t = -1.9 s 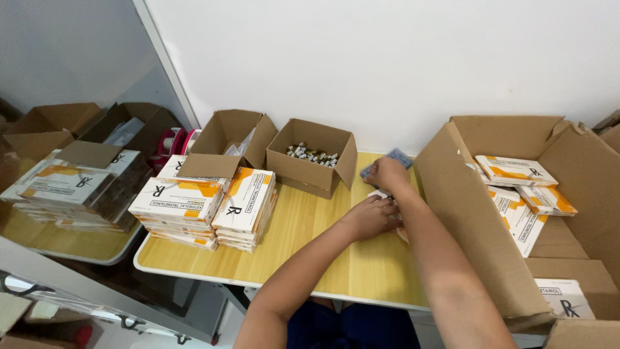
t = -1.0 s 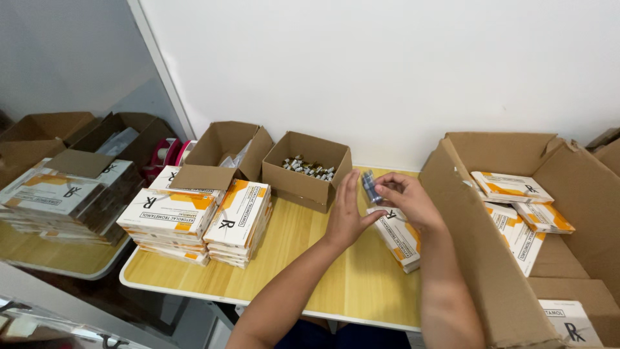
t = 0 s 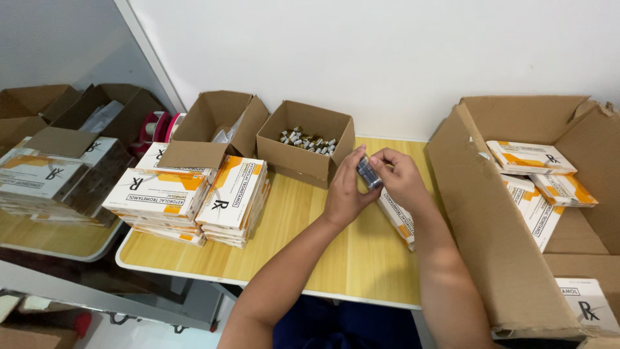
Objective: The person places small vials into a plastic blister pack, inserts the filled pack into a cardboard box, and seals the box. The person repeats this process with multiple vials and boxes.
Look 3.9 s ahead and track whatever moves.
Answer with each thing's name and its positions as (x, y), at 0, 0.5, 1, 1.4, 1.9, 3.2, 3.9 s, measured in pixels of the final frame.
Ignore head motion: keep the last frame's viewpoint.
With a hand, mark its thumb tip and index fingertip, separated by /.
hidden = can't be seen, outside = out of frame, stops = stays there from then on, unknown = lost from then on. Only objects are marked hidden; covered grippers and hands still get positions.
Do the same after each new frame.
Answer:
stack of blue-gray plastic trays: (369, 174) (376, 167) (377, 150) stops
clear plastic blister tray: hidden (443, 126) (423, 126) (410, 135) (342, 208) (352, 227) (352, 227)
white and orange medicine box: (401, 217) (401, 217) (410, 215) (419, 188) (413, 188) stops
left hand: (380, 186)/(362, 148) (386, 188)/(366, 154) (421, 264)/(430, 234) (391, 200)/(398, 191) (302, 142)/(305, 138) (311, 142)/(306, 139) (313, 140)/(310, 136)
right hand: (372, 160)/(370, 166) (491, 136)/(479, 142) (468, 132)/(459, 142) (459, 130)/(451, 140) (312, 230)/(315, 228) (350, 146)/(354, 144) (321, 138)/(320, 137)

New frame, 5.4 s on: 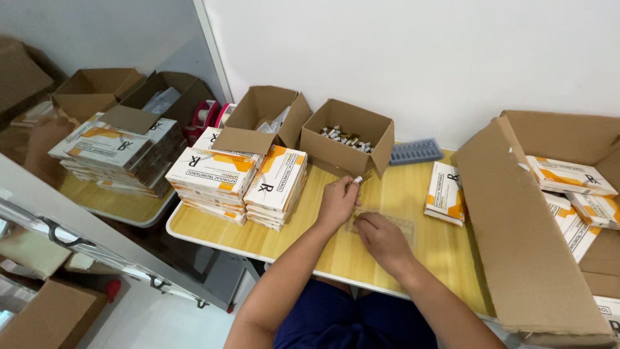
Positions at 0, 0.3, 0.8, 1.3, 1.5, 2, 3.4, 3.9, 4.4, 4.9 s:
clear plastic blister tray: (386, 228) (381, 230) (388, 230) (386, 231) (386, 231) (385, 227) (379, 213) stops
small amber vial: (359, 179) (362, 180) (360, 176) (386, 200) (368, 215) (363, 220) (360, 207) stops
small amber vial: hidden hidden hidden hidden hidden hidden hidden hidden (394, 175) (366, 213)
small amber vial: hidden hidden hidden hidden hidden hidden hidden hidden (357, 160) (353, 185)
left hand: (355, 183)/(357, 191) (358, 181)/(359, 191) (356, 179)/(361, 189) (382, 200)/(381, 201) (366, 199)/(369, 192) (360, 204)/(360, 201) (352, 133)/(347, 128) (344, 117)/(342, 116) (359, 150)/(362, 150) (356, 179)/(354, 185)
right hand: (360, 228)/(358, 223) (354, 227)/(355, 219) (353, 226)/(353, 222) (391, 194)/(389, 194) (373, 208)/(373, 207) (361, 218)/(364, 212) (363, 131)/(364, 132) (360, 128)/(361, 126) (397, 175)/(400, 167) (371, 218)/(370, 210)

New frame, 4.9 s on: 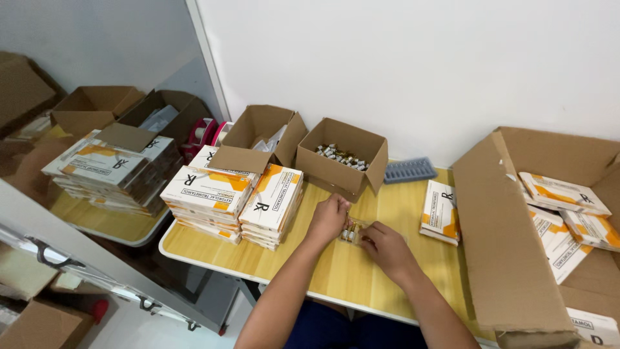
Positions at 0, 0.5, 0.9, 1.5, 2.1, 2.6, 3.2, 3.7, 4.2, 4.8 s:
small amber vial: (346, 207) (350, 206) (369, 218) (369, 237) (365, 228) stops
small amber vial: hidden hidden hidden hidden hidden hidden hidden (386, 194) (380, 233) (377, 233)
small amber vial: hidden hidden hidden hidden hidden hidden hidden hidden (372, 187) (367, 208)
left hand: (348, 202)/(347, 208) (350, 199)/(349, 201) (367, 218)/(362, 213) (366, 235)/(367, 223) (370, 235)/(368, 217) (340, 144)/(339, 143) (339, 149)/(336, 148) (343, 146)/(342, 144) (366, 181)/(371, 181) (358, 204)/(361, 202)
right hand: (363, 242)/(363, 235) (358, 241)/(358, 235) (379, 221)/(375, 218) (379, 228)/(372, 230) (374, 225)/(373, 220) (359, 142)/(360, 142) (353, 141)/(353, 143) (395, 190)/(393, 188) (380, 222)/(375, 222) (374, 235)/(377, 215)

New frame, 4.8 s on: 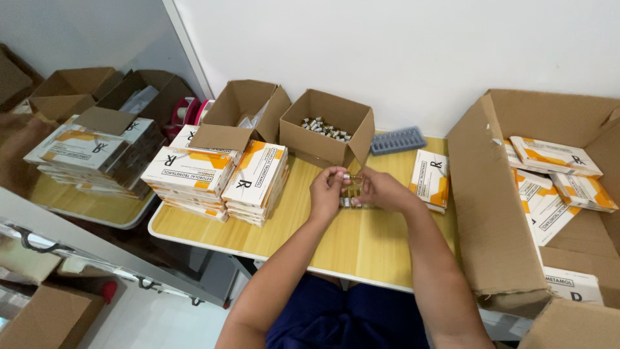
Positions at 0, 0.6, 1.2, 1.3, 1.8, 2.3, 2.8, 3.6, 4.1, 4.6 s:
small amber vial: (350, 177) (367, 198) (367, 196) (367, 196) (367, 198) (367, 200) (368, 198) (358, 198) stops
small amber vial: hidden hidden hidden hidden hidden hidden hidden hidden (349, 116) (366, 167)
left hand: (341, 174)/(344, 172) (356, 199)/(360, 188) (357, 200)/(359, 190) (357, 200)/(359, 190) (369, 209)/(359, 190) (367, 208)/(359, 193) (369, 198)/(359, 185) (334, 122)/(333, 122) (351, 109)/(348, 112) (372, 165)/(366, 167)
right hand: (358, 204)/(361, 184) (365, 193)/(368, 194) (368, 202)/(367, 192) (367, 203)/(367, 192) (368, 198)/(369, 189) (371, 196)/(368, 192) (366, 191)/(368, 188) (359, 165)/(364, 162) (369, 154)/(371, 144) (366, 175)/(370, 171)

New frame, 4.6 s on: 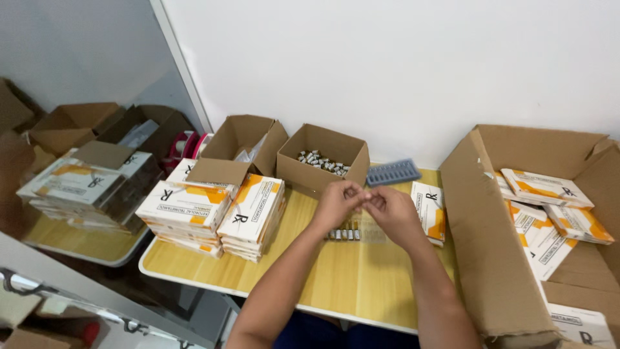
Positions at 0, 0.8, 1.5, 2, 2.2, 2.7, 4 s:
small amber vial: (364, 197) (361, 227) stops
small amber vial: hidden hidden hidden hidden hidden (379, 187) (364, 222)
left hand: (370, 194)/(365, 196) (354, 221)/(349, 212) (329, 161)/(324, 158) (327, 157)/(325, 153) (337, 143)/(331, 140) (384, 195)/(378, 189) (362, 235)/(357, 209)
right hand: (365, 204)/(369, 200) (366, 227)/(364, 225) (358, 208)/(365, 202) (358, 208)/(365, 202) (360, 204)/(367, 201) (385, 177)/(384, 174) (367, 223)/(366, 221)

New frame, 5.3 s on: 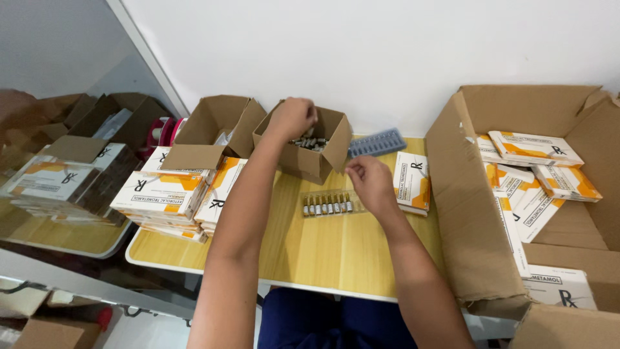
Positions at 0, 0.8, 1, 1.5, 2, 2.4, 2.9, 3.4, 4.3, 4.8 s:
small amber vial: (311, 129) (352, 198) (352, 199) (353, 199) (354, 204) stops
small amber vial: hidden hidden hidden hidden hidden hidden hidden (350, 126) (355, 204) (359, 202)
left hand: (312, 117)/(311, 119) (334, 199)/(334, 194) (333, 199)/(334, 194) (337, 195)/(334, 187) (305, 144)/(303, 142) (308, 147)/(307, 145) (308, 142)/(307, 140) (345, 128)/(344, 121) (344, 210)/(336, 197) (342, 208)/(334, 196)
right hand: (347, 169)/(348, 167) (350, 198)/(351, 185) (349, 197)/(352, 184) (354, 194)/(352, 194) (344, 185)/(349, 179) (345, 185)/(348, 178) (344, 186)/(349, 179) (358, 154)/(359, 142) (363, 205)/(365, 197) (366, 200)/(363, 199)

